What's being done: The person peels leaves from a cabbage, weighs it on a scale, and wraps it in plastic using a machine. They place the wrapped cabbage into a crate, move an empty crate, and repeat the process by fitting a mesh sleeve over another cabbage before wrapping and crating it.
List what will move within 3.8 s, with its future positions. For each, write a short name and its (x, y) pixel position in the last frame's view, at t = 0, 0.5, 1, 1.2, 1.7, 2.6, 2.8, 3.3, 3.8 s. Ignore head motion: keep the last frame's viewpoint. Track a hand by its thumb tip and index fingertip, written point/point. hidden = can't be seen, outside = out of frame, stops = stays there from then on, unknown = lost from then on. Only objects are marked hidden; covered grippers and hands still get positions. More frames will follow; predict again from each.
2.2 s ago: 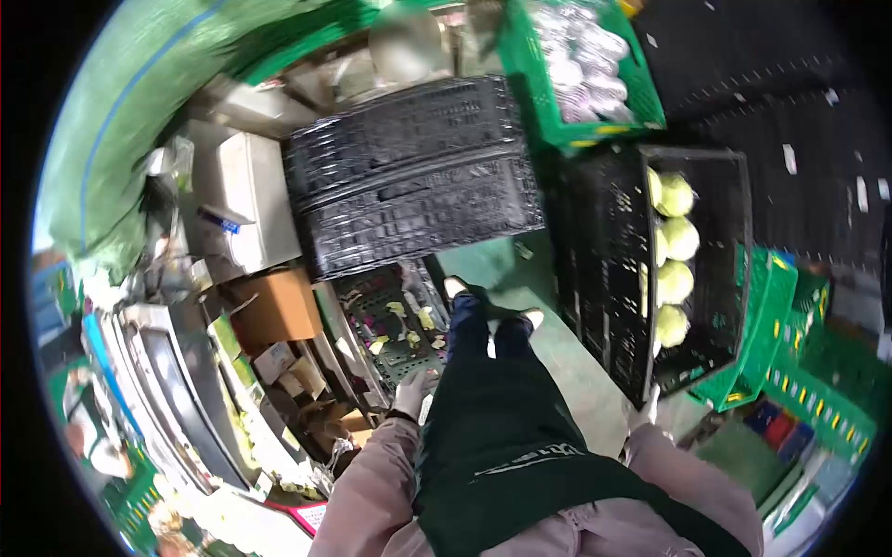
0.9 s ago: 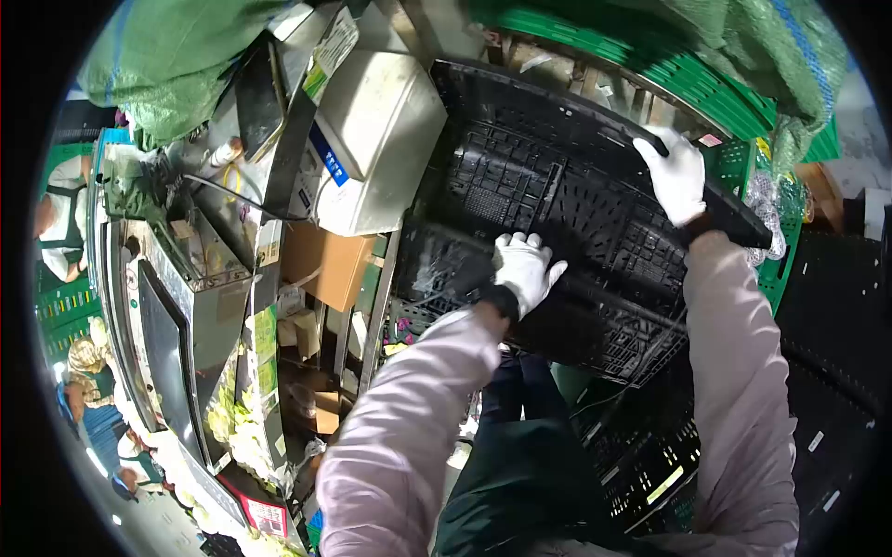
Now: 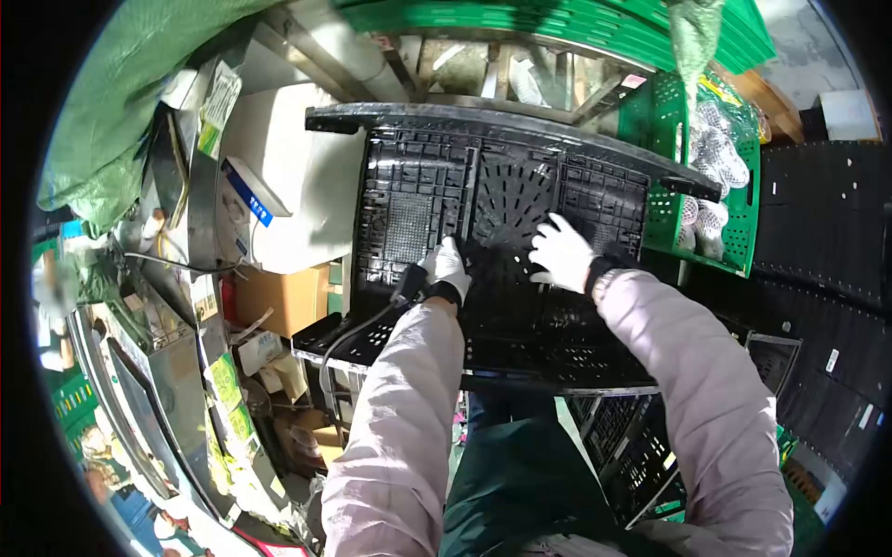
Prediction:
black folding crate: (505, 244) (497, 241) (507, 238) (504, 241) (480, 241) outside outside hidden hidden
left hand: (475, 269)/(453, 245) (305, 279)/(269, 242) (334, 118)/(335, 103) (332, 141)/(325, 127) (322, 346)/(308, 353) (392, 556)/(393, 547) outside (220, 550)/(221, 542) (223, 534)/(244, 547)
right hand: (534, 280)/(541, 260) (697, 284)/(697, 266) (698, 189)/(697, 171) (703, 190)/(706, 180) (653, 376)/(655, 388) unknown

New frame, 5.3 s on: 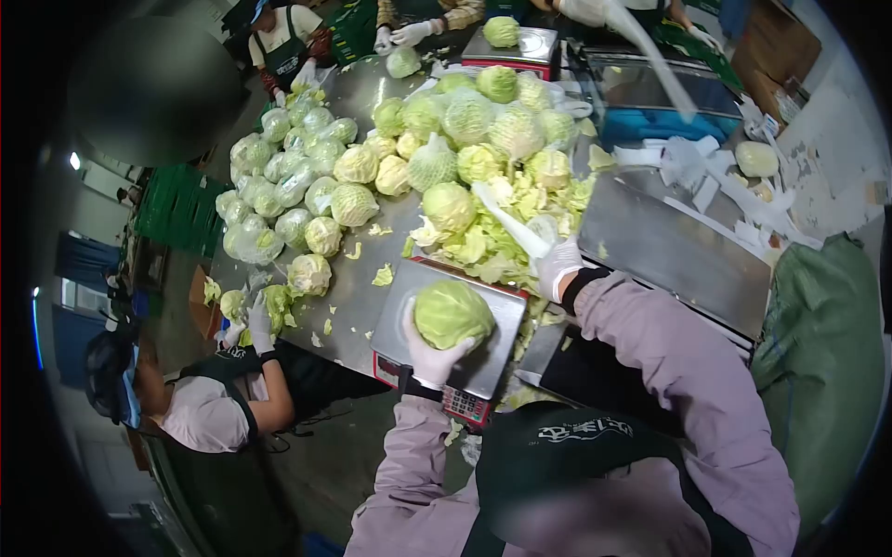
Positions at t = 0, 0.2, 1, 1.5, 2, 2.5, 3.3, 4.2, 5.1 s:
green cabbage: (452, 315) (454, 324) (445, 338) (444, 340) (444, 340) (453, 335) (524, 430) (702, 266) (751, 252)
white foam mesh sleeve: (513, 226) (511, 225) (745, 375) (617, 466) (506, 414) (468, 342) (528, 421) (698, 273) (753, 253)
left hand: (471, 341)/(414, 300) (468, 352)/(413, 308) (469, 390)/(437, 362) (526, 419)/(529, 410) (499, 422)/(518, 421) (414, 341)/(411, 333) (471, 398)/(500, 389) (689, 246)/(676, 238) (691, 218)/(706, 198)
right hand: (540, 269)/(540, 260) (535, 278)/(540, 271) (687, 272)/(669, 255) (544, 385)/(540, 381) (543, 382)/(529, 378) (501, 319)/(495, 306) (563, 396)/(545, 378) (722, 281)/(736, 256) (815, 276)/(815, 242)

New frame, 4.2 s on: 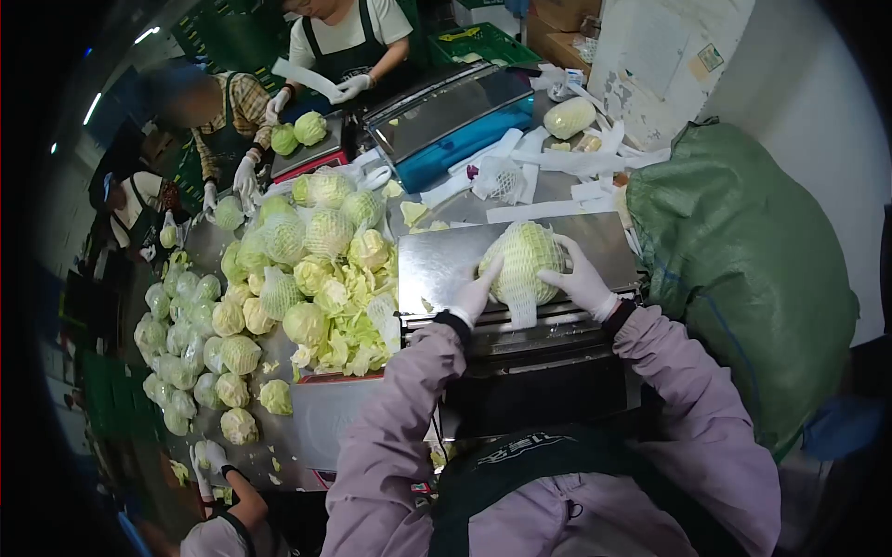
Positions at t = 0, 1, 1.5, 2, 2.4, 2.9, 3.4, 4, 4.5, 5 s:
green cabbage: (523, 265) (530, 238) (532, 274) (520, 415) (516, 427) (537, 431) (529, 461) (566, 168) (545, 180) (541, 170)
white foam mesh sleeve: (523, 273) (532, 238) (535, 274) (520, 415) (516, 427) (537, 431) (529, 461) (566, 168) (545, 180) (541, 170)
clear plastic film: hidden (510, 205) (528, 269) (528, 412) (529, 423) (538, 430) (531, 452) (567, 168) (545, 180) (541, 170)
green cabbage: (280, 294) (280, 294) (280, 294) (280, 294) (280, 294) (280, 294) (280, 294) (280, 294) (280, 294) (230, 300)
white foam mesh sleeve: (279, 290) (279, 290) (279, 290) (279, 290) (279, 290) (279, 290) (279, 290) (279, 290) (283, 290) (231, 300)
left hand: (494, 258)/(487, 253) (435, 255)/(446, 225) (509, 305)/(511, 297) (438, 426)/(479, 443) (433, 439)/(437, 448) (524, 442)/(525, 438) (480, 442)/(521, 438) (197, 362)/(205, 361) (275, 283)/(261, 311) (210, 319)/(228, 290)
right hand: (545, 268)/(553, 234) (628, 207)/(604, 176) (559, 312)/(533, 263) (606, 392)/(580, 414) (621, 401)/(622, 406) (537, 425)/(526, 426) (573, 430)/(534, 422) (558, 155)/(572, 145) (557, 169)/(562, 146) (469, 198)/(462, 170)

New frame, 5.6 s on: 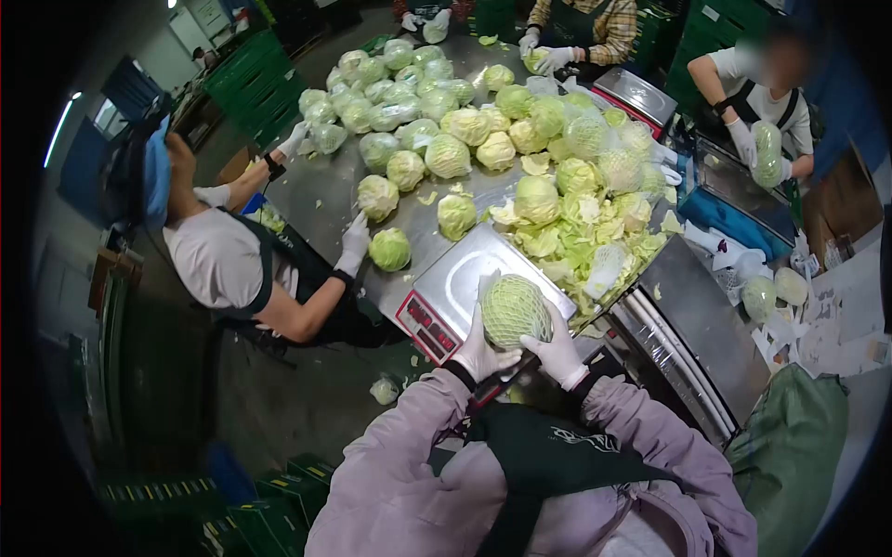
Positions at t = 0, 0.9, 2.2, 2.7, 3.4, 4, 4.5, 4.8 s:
green cabbage: (514, 311) (494, 319) (501, 316) (491, 398) (478, 393) (519, 387) (532, 425) (527, 423)
white foam mesh sleeve: (514, 311) (495, 323) (504, 293) (512, 349) (628, 217) (640, 229) stops
left hand: (476, 301)/(515, 314) (505, 391)/(515, 385) (462, 286)/(465, 287) (480, 332)/(505, 333) (489, 374)/(505, 375) (476, 358)/(518, 356) (511, 398)/(544, 387) (517, 405)/(546, 380)
right hand: (522, 340)/(540, 296) (559, 410)/(553, 398) (537, 289)/(540, 291) (538, 323)/(536, 324) (658, 217)/(654, 210) (549, 404)/(552, 348) (573, 447)/(577, 430) (575, 445)/(573, 433)

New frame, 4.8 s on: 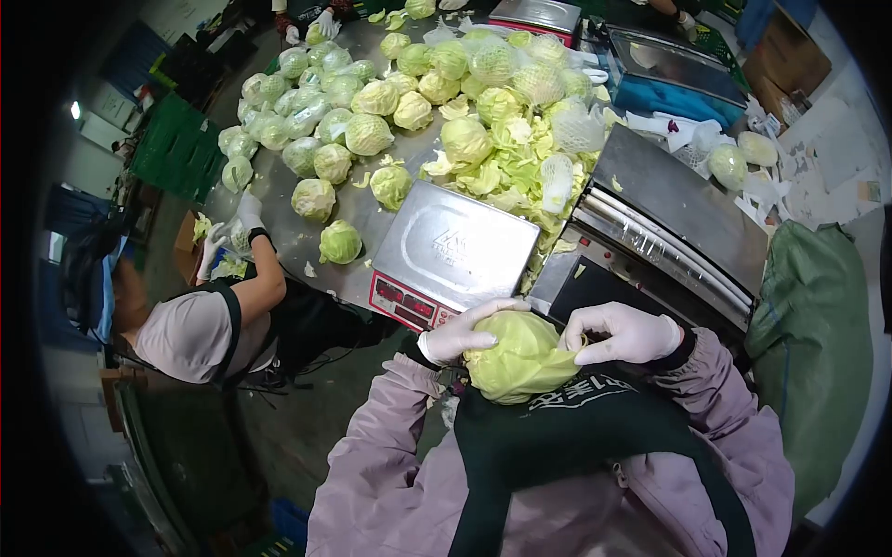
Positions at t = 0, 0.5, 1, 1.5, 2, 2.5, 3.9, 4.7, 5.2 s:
green cabbage: (516, 356) (504, 359) (497, 355) (448, 332) (470, 301) (542, 309) (505, 371) (509, 363) (499, 355)
large cabbage leaf: hidden hidden hidden (514, 387) (501, 164) stops
torn cabbage leaves: hidden hidden hidden hidden hidden hidden (576, 378) (555, 353) (563, 364)
left hand: (496, 340)/(524, 306) (502, 341)/(519, 318) (495, 348)/(496, 311) (405, 319)/(449, 304) (417, 312)/(436, 260) (497, 296)/(527, 279) (465, 354)/(508, 316) (499, 351)/(503, 309) (471, 323)/(501, 317)
right hand: (575, 363)/(568, 351) (533, 391)/(521, 365) (508, 405)/(505, 393) (532, 382)/(521, 372) (521, 256)/(497, 261) (580, 256)/(541, 252) (567, 393)/(560, 373) (543, 365)/(537, 352) (557, 360)/(544, 341)

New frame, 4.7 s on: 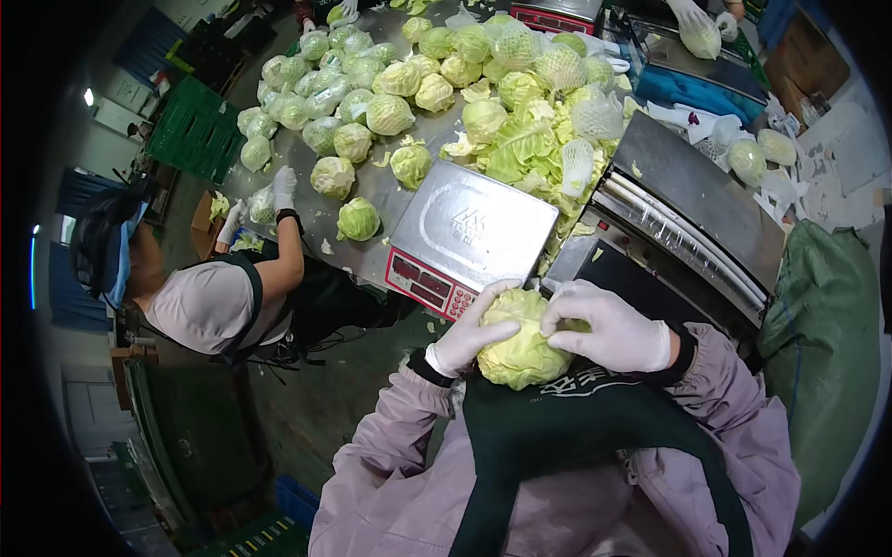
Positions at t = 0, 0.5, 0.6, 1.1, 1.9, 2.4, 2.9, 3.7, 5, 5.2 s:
green cabbage: (524, 338) (513, 332) (518, 331) (511, 332) (490, 334) (493, 335) (457, 276) (391, 274) (405, 251) (408, 261)
torn cabbage leaves: (571, 329) (579, 341) (563, 320) (557, 316) (551, 365) (547, 382) (525, 378) (599, 319) hidden hidden
left hand: (514, 325)/(520, 284) (487, 298)/(518, 294) (492, 298)/(519, 292) (474, 301)/(499, 288) (445, 302)/(495, 293) (444, 310)/(487, 298) (412, 278)/(457, 256) (390, 277)/(409, 246) (373, 263)/(397, 224) (363, 275)/(398, 232)
right hand: (559, 340)/(553, 327) (573, 336)/(560, 316) (547, 344)/(535, 308) (558, 382)/(557, 371) (562, 360)/(548, 331) (549, 389)/(527, 367) (535, 379)/(495, 358) (566, 326)/(532, 317) (470, 261)/(468, 205) (454, 280)/(452, 226)

